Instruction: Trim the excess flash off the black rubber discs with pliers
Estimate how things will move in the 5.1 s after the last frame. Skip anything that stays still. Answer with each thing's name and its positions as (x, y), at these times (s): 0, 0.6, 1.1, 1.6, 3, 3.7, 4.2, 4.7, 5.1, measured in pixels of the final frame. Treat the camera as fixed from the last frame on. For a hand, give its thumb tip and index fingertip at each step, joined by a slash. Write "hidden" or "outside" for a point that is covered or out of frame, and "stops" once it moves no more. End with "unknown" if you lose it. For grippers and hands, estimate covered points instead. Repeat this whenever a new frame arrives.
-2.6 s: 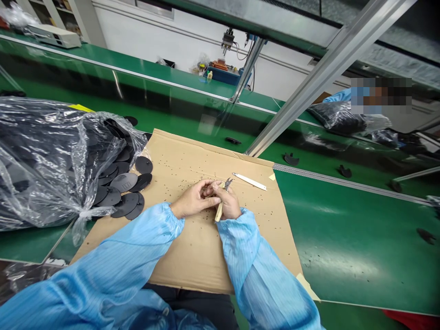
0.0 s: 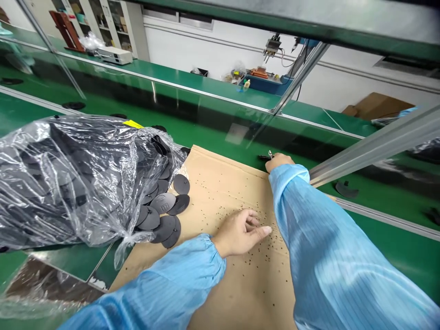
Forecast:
pliers with cream handles: (271, 156) (277, 231) (279, 229) (271, 229) (267, 229) (276, 232) (280, 233) (267, 238) (253, 248)
curved black part with stem: (264, 158) (265, 240) (268, 232) (265, 232) (266, 233) (265, 231) (274, 230) (257, 249) (276, 277)
left hand: (271, 231)/(259, 216) (254, 212)/(249, 209) (249, 208)/(239, 201) (241, 206)/(242, 202) (249, 213)/(245, 202) (247, 209)/(242, 200) (253, 217)/(244, 203) (244, 206)/(247, 215) (260, 218)/(252, 228)
right hand: (268, 160)/(272, 160) (268, 228)/(266, 222) (270, 231)/(272, 216) (265, 231)/(267, 219) (269, 234)/(263, 220) (274, 232)/(268, 221) (276, 233)/(273, 221) (265, 242)/(260, 227) (253, 253)/(243, 236)

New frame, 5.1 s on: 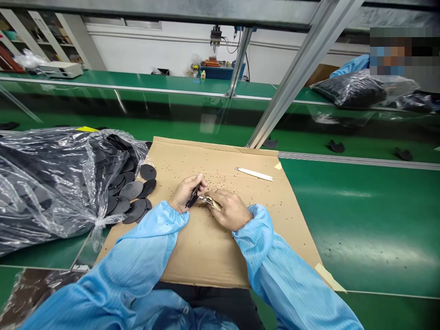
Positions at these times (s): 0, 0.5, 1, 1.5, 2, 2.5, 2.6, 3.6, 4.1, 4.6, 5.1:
pliers with cream handles: (211, 202) (211, 205) (213, 206) (234, 177) (131, 182) (201, 170) (232, 173) (226, 177) (222, 180) (217, 186) (219, 187)
curved black part with stem: (193, 195) (194, 198) (198, 198) (209, 182) (204, 181) (200, 180) (201, 175) (204, 185) (202, 182) (201, 183) (201, 186)
flat black rubber disc: (131, 190) (131, 190) (131, 190) (131, 190) (129, 193) (182, 166) (212, 165) (205, 180) (202, 178) (200, 181) (200, 184)
left hand: (204, 174)/(205, 185) (207, 178)/(207, 189) (209, 178)/(208, 190) (211, 181)/(209, 178) unknown
right hand: (212, 205)/(203, 196) (213, 208)/(201, 200) (212, 208)/(200, 203) (222, 177)/(224, 171) (135, 188)/(133, 181) (188, 170)/(189, 164) (215, 170)/(219, 166) (209, 181)/(215, 176) (208, 181)/(210, 177) (207, 184)/(204, 180) (208, 184)/(206, 184)

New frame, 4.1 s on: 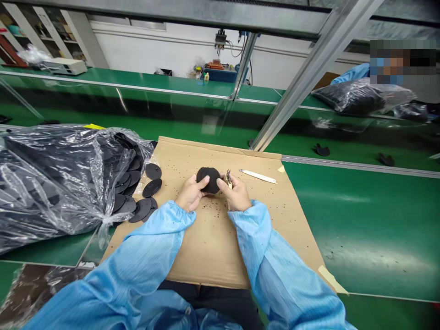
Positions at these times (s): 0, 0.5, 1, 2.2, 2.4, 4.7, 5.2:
curved black part with stem: (208, 182) (208, 183) (209, 186) (193, 179) (186, 177) (181, 135) (186, 136)
flat black rubber disc: (208, 179) (207, 182) (208, 184) (203, 177) (199, 175) (183, 135) (187, 135)
left hand: (210, 176)/(209, 174) (208, 174)/(212, 181) (211, 181)/(212, 184) (211, 178)/(211, 172) (209, 176)/(210, 173) (212, 166)/(216, 178) unknown
right hand: (215, 181)/(216, 178) (214, 185)/(211, 181) (216, 184)/(213, 184) (217, 181)/(216, 175) (213, 179)/(214, 174) (194, 138)/(205, 140) unknown

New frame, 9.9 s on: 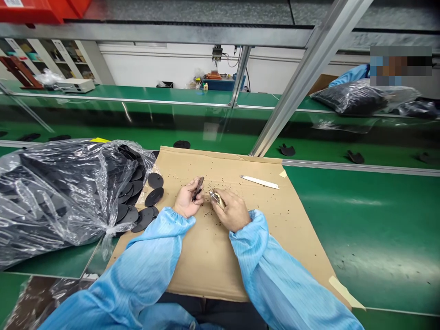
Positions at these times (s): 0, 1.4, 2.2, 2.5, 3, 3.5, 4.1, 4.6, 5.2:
pliers with cream handles: (216, 197) (240, 197) (148, 198) (153, 190) (230, 196) (232, 188) (231, 188) (234, 188) (224, 197)
curved black part with stem: (198, 188) (203, 187) hidden hidden (207, 185) (208, 186) (209, 190) stops
flat black rubber disc: (154, 196) (154, 196) (153, 200) (158, 193) (220, 185) (216, 185) (211, 186) (212, 188) (208, 188)
right hand: (213, 200)/(211, 192) (228, 188)/(220, 188) (155, 203)/(145, 198) (161, 190)/(155, 187) (224, 192)/(223, 189) (223, 187)/(224, 183) (216, 190)/(219, 185) (215, 191)/(222, 187) (215, 194)/(213, 191)

